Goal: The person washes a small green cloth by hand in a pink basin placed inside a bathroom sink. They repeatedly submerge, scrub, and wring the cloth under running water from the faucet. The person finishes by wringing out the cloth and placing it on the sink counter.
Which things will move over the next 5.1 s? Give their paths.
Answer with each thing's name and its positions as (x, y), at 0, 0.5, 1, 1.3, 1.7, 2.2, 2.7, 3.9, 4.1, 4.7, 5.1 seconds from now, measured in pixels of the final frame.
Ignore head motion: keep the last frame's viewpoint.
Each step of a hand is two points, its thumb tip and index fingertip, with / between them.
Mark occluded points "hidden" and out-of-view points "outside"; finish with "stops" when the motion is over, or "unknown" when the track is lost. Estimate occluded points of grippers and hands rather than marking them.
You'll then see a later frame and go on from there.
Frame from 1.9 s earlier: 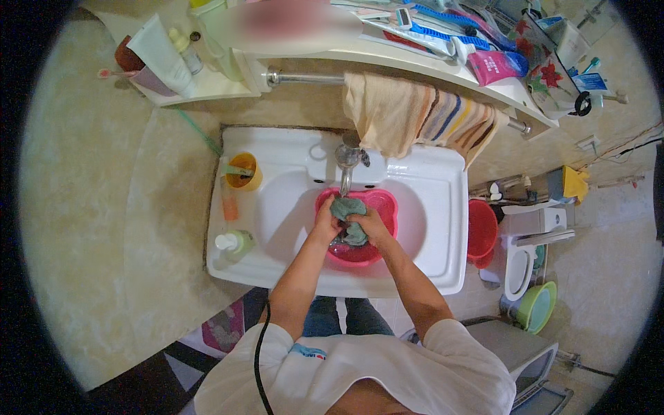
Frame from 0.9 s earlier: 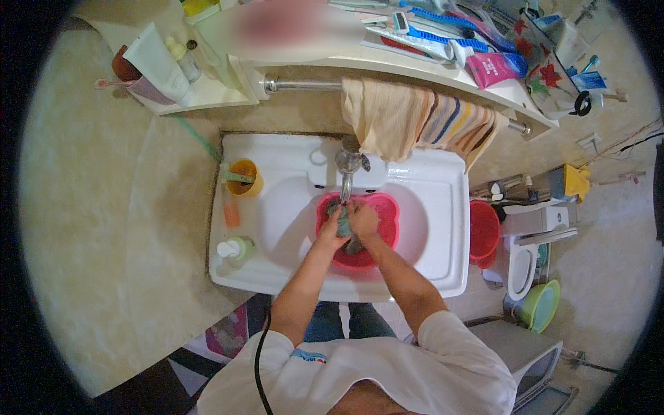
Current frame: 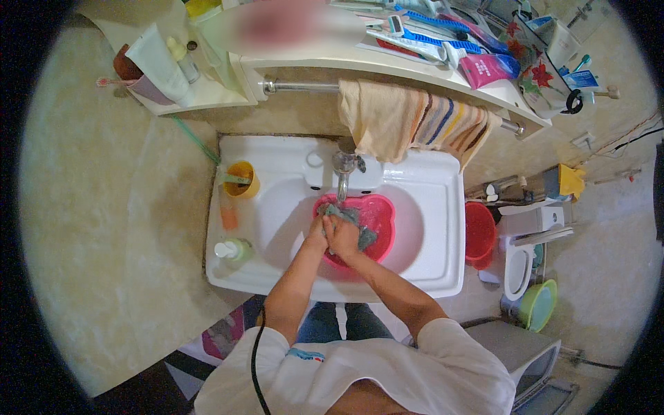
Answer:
right hand: (333, 216)/(335, 219) (338, 228)/(339, 224) (354, 229)/(352, 217) (318, 237)/(317, 229) (316, 227)/(320, 225) (344, 205)/(349, 211) (331, 229)/(334, 227) (334, 205)/(338, 209) (326, 221)/(330, 220) (333, 230)/(338, 217) (344, 234)/(341, 216)

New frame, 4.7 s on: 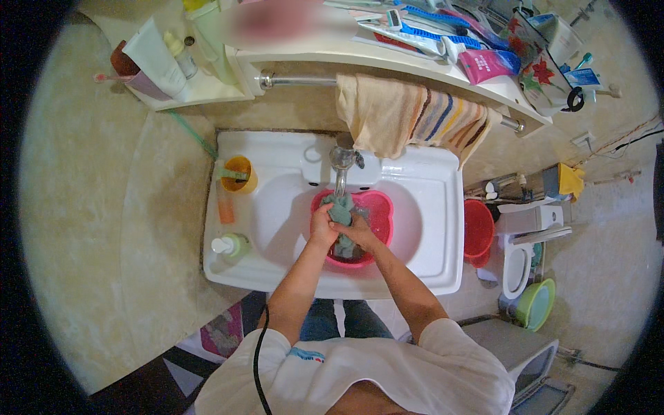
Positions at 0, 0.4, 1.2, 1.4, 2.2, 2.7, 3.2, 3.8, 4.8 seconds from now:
left hand: (329, 202)/(337, 199) (317, 198)/(332, 197) (337, 200)/(347, 204) (323, 202)/(333, 205) (320, 196)/(327, 193) (308, 195)/(322, 193) (317, 198)/(332, 198) (312, 210)/(323, 216) (320, 202)/(328, 203)
right hand: (335, 226)/(341, 214) (346, 231)/(343, 213) (336, 201)/(341, 203) (319, 215)/(325, 215) (340, 224)/(346, 219) (376, 197)/(375, 190) (344, 214)/(345, 207) (307, 218)/(313, 221) (356, 208)/(356, 204)

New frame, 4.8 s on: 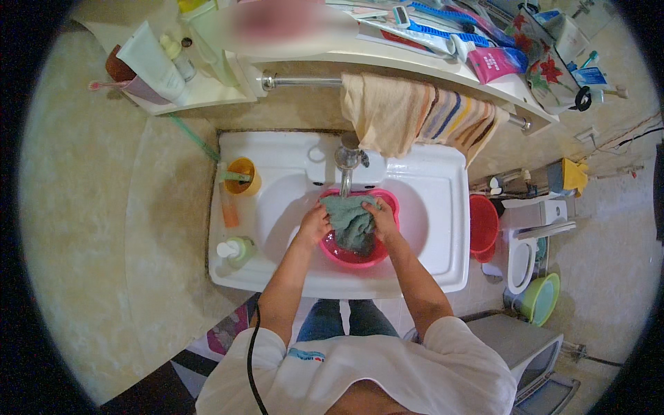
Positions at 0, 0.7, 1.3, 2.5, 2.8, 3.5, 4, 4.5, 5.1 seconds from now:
small green cloth: (351, 219) (342, 231) (354, 222) (346, 233) (343, 228) (343, 228) (350, 232) (339, 224) (346, 218)
left hand: (323, 203)/(331, 203) (329, 203)/(346, 208) (335, 221)/(344, 211) (337, 204)/(350, 210) (339, 210)/(343, 207) (332, 201)/(340, 204) (342, 204)/(351, 210) (318, 198)/(326, 195) (327, 202)/(333, 197)
right hand: (360, 208)/(360, 203) (334, 203)/(338, 211) (378, 203)/(378, 181) (341, 200)/(347, 209) (356, 194)/(352, 194) (337, 215)/(337, 213) (347, 198)/(347, 203) (354, 222)/(355, 225) (357, 201)/(357, 196)

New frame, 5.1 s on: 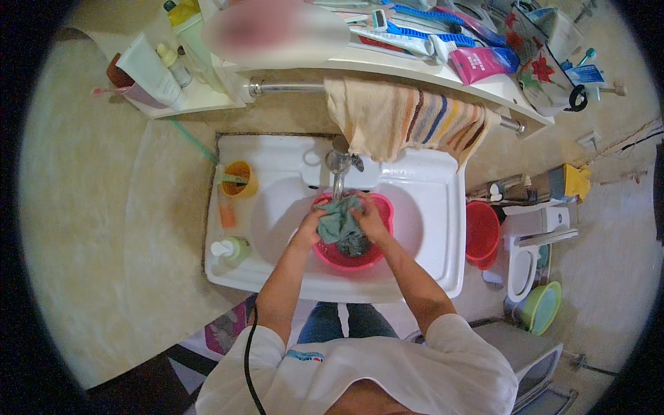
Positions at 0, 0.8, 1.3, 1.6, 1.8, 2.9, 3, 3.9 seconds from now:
left hand: (325, 206)/(330, 201) (342, 206)/(354, 213) (319, 204)/(328, 207) (328, 206)/(338, 209) (328, 207)/(340, 213) (319, 210)/(327, 208) (325, 211)/(333, 210) (327, 210)/(346, 210)
right hand: (352, 206)/(353, 201) (349, 196)/(349, 203) (362, 212)/(359, 209) (343, 217)/(340, 214) (333, 216)/(334, 218) (353, 217)/(353, 214) (358, 205)/(358, 199) (348, 200)/(351, 202)

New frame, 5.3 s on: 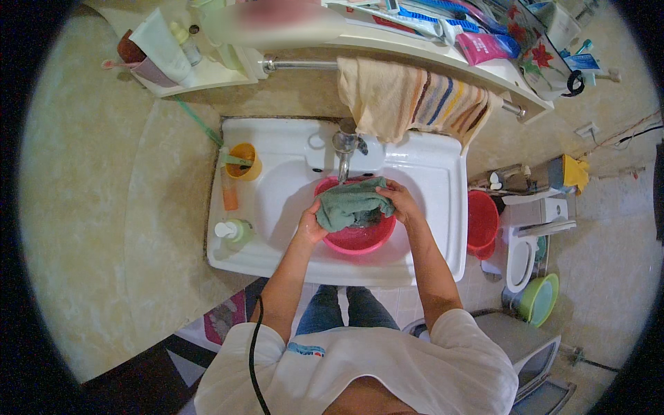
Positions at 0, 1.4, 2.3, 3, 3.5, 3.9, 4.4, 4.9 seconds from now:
small green cloth: (354, 204) (348, 210) (347, 204) (337, 203) (342, 198) (343, 197) (346, 207) (343, 202)
left hand: (319, 198)/(335, 196) (323, 191)/(342, 193) (330, 199)/(334, 196) (313, 183)/(328, 180) (332, 186)/(346, 188) (334, 189)/(344, 189) (343, 189)/(352, 190) (329, 183)/(345, 182)
right hand: (378, 188)/(379, 179) (319, 223)/(323, 219) (364, 189)/(363, 181) (348, 211)/(347, 204) (324, 205)/(335, 207) (328, 199)/(338, 202) (352, 186)/(358, 193) (340, 209)/(352, 199)

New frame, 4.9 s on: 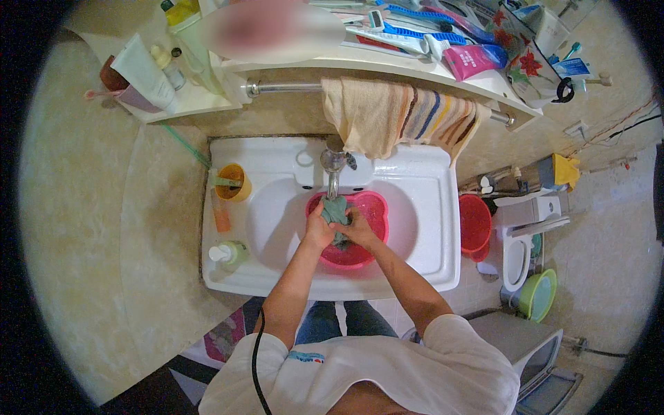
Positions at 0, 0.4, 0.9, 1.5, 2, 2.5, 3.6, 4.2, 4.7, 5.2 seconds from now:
left hand: (320, 200)/(336, 198) (315, 202)/(327, 199) (314, 198)/(331, 201) (326, 202)/(338, 203) (316, 198)/(333, 197) (308, 200)/(323, 201) (315, 200)/(335, 200) (313, 201)/(327, 199) (322, 201)/(336, 203) (331, 203)/(341, 207)
right hand: (333, 226)/(344, 214) (338, 233)/(334, 224) (315, 225)/(318, 220) (343, 202)/(344, 204) (331, 228)/(331, 216) (323, 237)/(319, 222) (345, 208)/(347, 208) (342, 241)/(335, 225) (328, 211)/(335, 209) (334, 207)/(340, 212)

